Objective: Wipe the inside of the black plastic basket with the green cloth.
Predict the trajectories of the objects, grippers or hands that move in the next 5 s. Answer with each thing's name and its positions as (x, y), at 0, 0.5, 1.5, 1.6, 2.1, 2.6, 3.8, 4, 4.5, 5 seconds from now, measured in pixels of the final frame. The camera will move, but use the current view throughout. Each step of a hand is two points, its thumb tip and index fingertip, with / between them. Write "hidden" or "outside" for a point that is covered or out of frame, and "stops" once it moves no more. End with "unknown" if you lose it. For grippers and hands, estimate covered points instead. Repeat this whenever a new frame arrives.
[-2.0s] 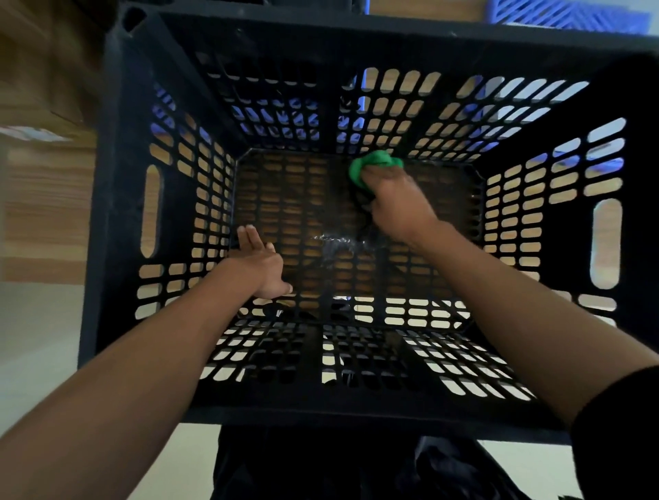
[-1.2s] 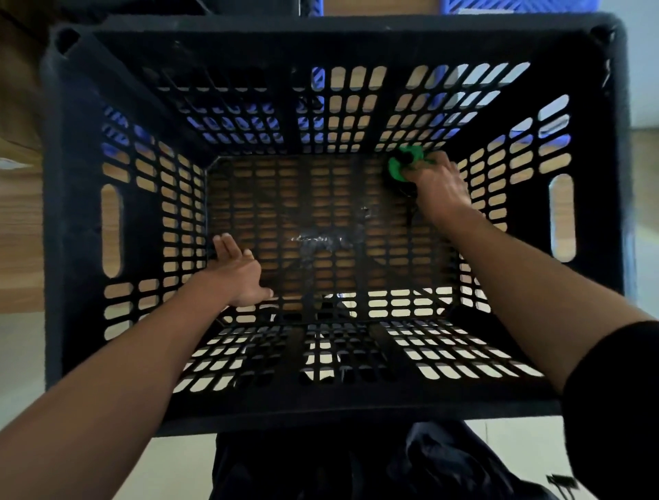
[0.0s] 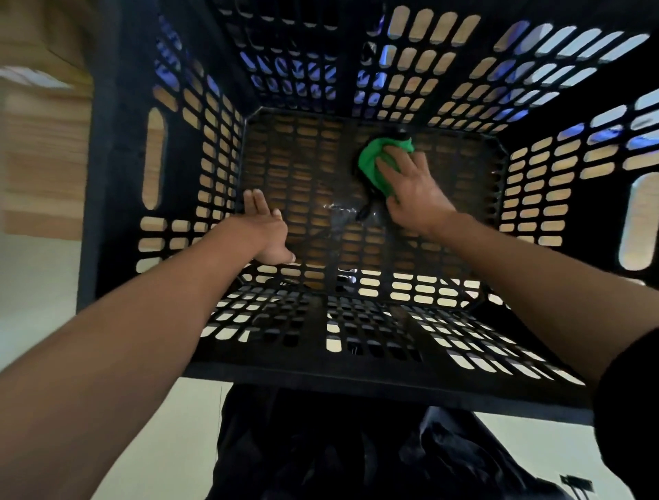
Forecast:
green and grey cloth: (380, 163) (306, 234) (301, 217) (301, 229) (281, 129) (299, 228) (290, 125) (299, 153) (346, 228) (372, 148)
left hand: (290, 255)/(272, 206) (267, 248)/(273, 203) (250, 258)/(267, 222) (250, 259)/(267, 222) (253, 262)/(267, 224) (252, 263)/(265, 223) (257, 264)/(266, 224) (261, 264)/(267, 224) (279, 264)/(269, 222) (345, 260)/(347, 229)
right hand: (396, 198)/(382, 160) (333, 268)/(301, 245) (330, 235)/(305, 213) (331, 248)/(304, 228) (297, 155)/(284, 125) (320, 247)/(303, 230) (321, 155)/(293, 128) (323, 174)/(305, 158) (375, 236)/(345, 229) (401, 165)/(372, 151)

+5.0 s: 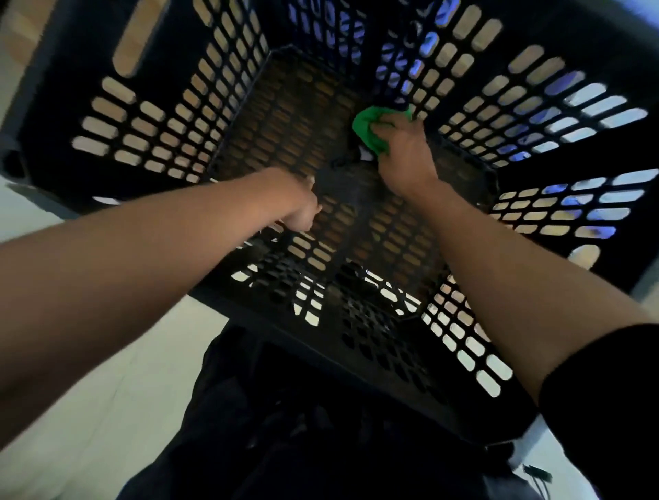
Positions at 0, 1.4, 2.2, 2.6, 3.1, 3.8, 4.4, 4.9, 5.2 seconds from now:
green and grey cloth: (375, 128) (337, 223) (410, 173) (377, 237) (439, 189) (428, 231) (445, 196) (378, 246) (354, 256)
left hand: (303, 220)/(321, 196) (283, 216)/(320, 203) (337, 215)/(362, 198) (337, 215)/(363, 196) (343, 223)/(361, 195) (357, 235)/(360, 203) (303, 202)/(332, 175) (307, 208)/(330, 177) (301, 205)/(326, 175)
right hand: (393, 156)/(375, 132) (354, 233)/(342, 220) (423, 194)/(413, 169) (396, 238)/(374, 235) (448, 191)/(456, 173) (422, 252)/(446, 224) (452, 212)/(465, 184) (390, 255)/(375, 247) (368, 258)/(349, 247)

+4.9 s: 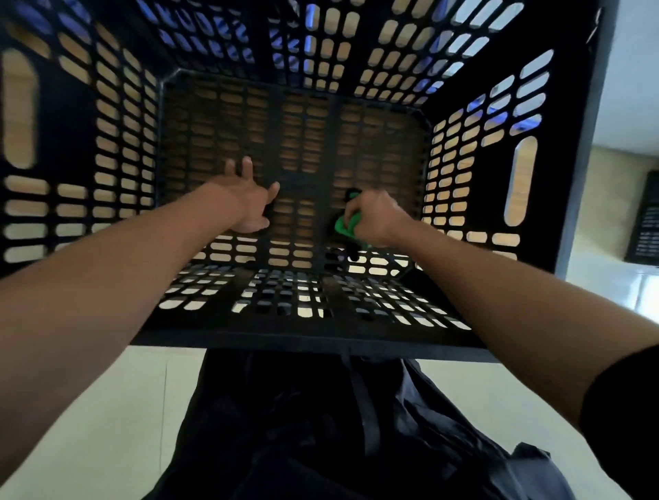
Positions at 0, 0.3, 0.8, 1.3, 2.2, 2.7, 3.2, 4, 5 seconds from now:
green and grey cloth: (348, 224) (331, 243) (220, 244) (216, 234) (283, 230) (290, 223) (378, 268) (385, 218) (388, 209)
left hand: (266, 218)/(275, 179) (260, 217)/(270, 179) (174, 205)/(216, 185) (174, 212)/(216, 184) (203, 219)/(223, 185) (222, 223)/(224, 190) (249, 228)/(276, 194) (260, 232)/(276, 194) (270, 238)/(277, 200)
right hand: (362, 227)/(345, 226) (344, 238)/(322, 236) (249, 259)/(225, 252) (241, 251)/(217, 255) (308, 243)/(280, 242) (312, 233)/(282, 229) (372, 255)/(365, 251) (392, 216)/(390, 191) (401, 217)/(405, 195)

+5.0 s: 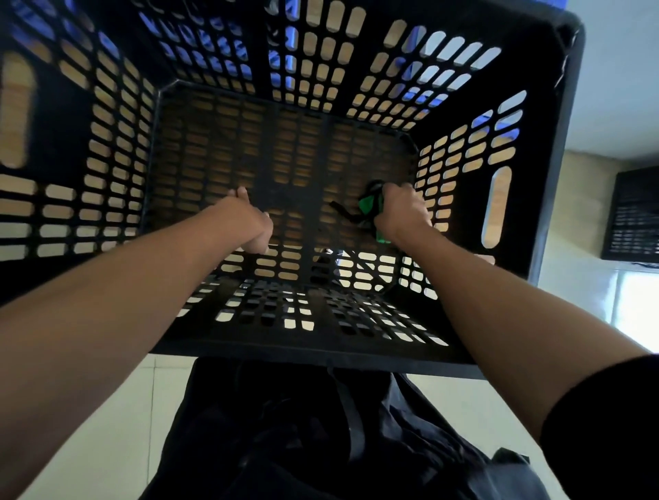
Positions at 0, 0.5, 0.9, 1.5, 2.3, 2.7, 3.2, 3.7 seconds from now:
green and grey cloth: (373, 209) (349, 263) (321, 180) (244, 96) outside (175, 66) (169, 41) (168, 37)
left hand: (258, 240)/(265, 204) (262, 242)/(267, 205) (273, 210)/(269, 188) (194, 109)/(205, 71) outside (23, 15)/outside (3, 1)/outside (3, 3)/outside
right hand: (386, 217)/(389, 196) (349, 259)/(350, 247) (329, 171)/(332, 151) (268, 107)/(272, 84) outside (173, 61)/(208, 77) (190, 42)/(189, 34) (189, 28)/(208, 41)

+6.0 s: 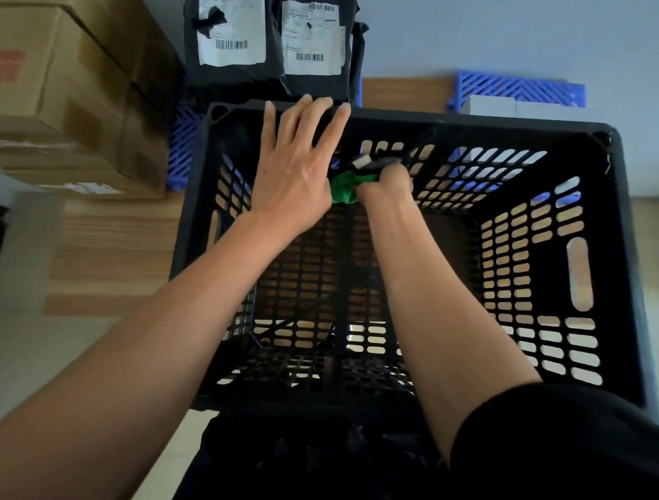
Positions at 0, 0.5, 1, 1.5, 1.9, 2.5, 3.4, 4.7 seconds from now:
green and grey cloth: hidden hidden (393, 156) (391, 182) (397, 161) (514, 143) (435, 193) (431, 193)
left hand: (312, 167)/(335, 102) (311, 171)/(338, 99) (313, 164)/(333, 90) (311, 164)/(334, 91) (312, 167)/(335, 90) (392, 161)/(420, 89) (376, 166)/(413, 97) (375, 165)/(414, 95)

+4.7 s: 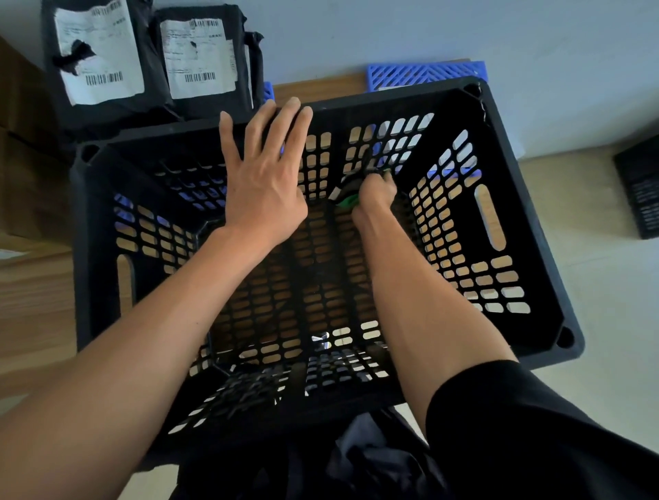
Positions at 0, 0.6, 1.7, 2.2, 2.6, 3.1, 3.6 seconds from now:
green and grey cloth: (355, 191) (384, 185) (443, 183) (429, 180) (421, 182) (456, 151) (451, 159)
left hand: (280, 179)/(297, 104) (285, 184)/(294, 106) (417, 200)/(414, 200) (424, 177)/(420, 152) (431, 163)/(423, 163) (475, 145)/(454, 132) (464, 164)/(454, 139)
right hand: (366, 185)/(381, 170) (391, 195)/(390, 163) (450, 163)/(450, 149) (475, 151)/(463, 120) (506, 165)/(494, 128) (508, 164)/(489, 124) (511, 159)/(498, 120)

